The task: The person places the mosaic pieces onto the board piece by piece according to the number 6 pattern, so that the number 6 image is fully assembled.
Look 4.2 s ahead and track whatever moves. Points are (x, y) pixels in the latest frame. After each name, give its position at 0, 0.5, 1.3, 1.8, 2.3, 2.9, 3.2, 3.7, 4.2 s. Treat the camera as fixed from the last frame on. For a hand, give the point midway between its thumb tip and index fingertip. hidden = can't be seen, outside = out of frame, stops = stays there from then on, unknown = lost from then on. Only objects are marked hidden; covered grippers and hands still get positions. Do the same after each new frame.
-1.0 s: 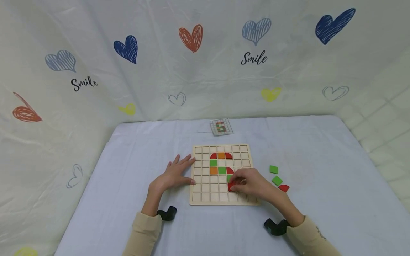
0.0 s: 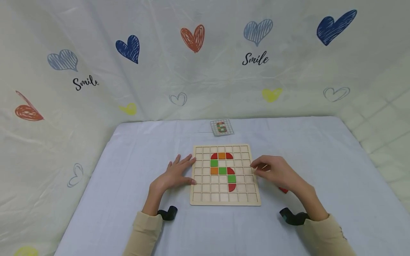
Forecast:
green square tile: (275, 170) (275, 170) (274, 170) (273, 169) (270, 169) (253, 172) (246, 173) (234, 180) (228, 185)
right hand: (259, 171) (275, 166) (278, 172) (277, 171) (274, 172) (257, 173) (251, 175) (240, 182) (232, 187)

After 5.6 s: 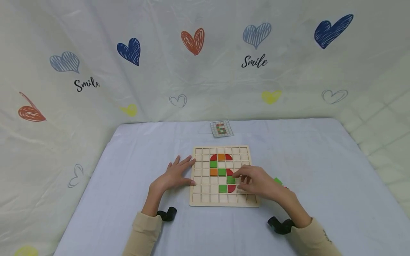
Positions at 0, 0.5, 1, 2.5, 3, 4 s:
red quarter-circle tile: (284, 190) (284, 190) (284, 190) (284, 189) (283, 190) (265, 183)
right hand: (241, 184) (257, 179) (270, 176) (288, 192) (288, 192) (269, 186)

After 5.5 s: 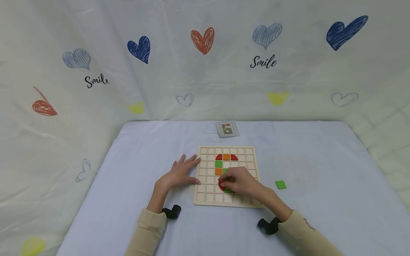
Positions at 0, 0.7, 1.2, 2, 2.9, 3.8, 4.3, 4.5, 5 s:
green square tile: (281, 185) (281, 185) (281, 185) (281, 185) (281, 185) (279, 185) (271, 183) (265, 180) (247, 179)
right hand: (226, 184) (222, 188) (224, 190) (251, 185) (284, 187) (281, 188) (275, 184) (269, 182) (253, 181)

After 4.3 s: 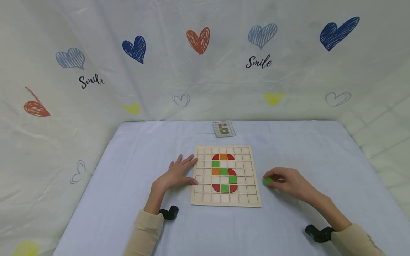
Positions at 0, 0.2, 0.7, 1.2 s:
green square tile: (267, 181) (261, 179) (244, 178) (227, 177)
right hand: (272, 182) (265, 180) (250, 180) (234, 179)

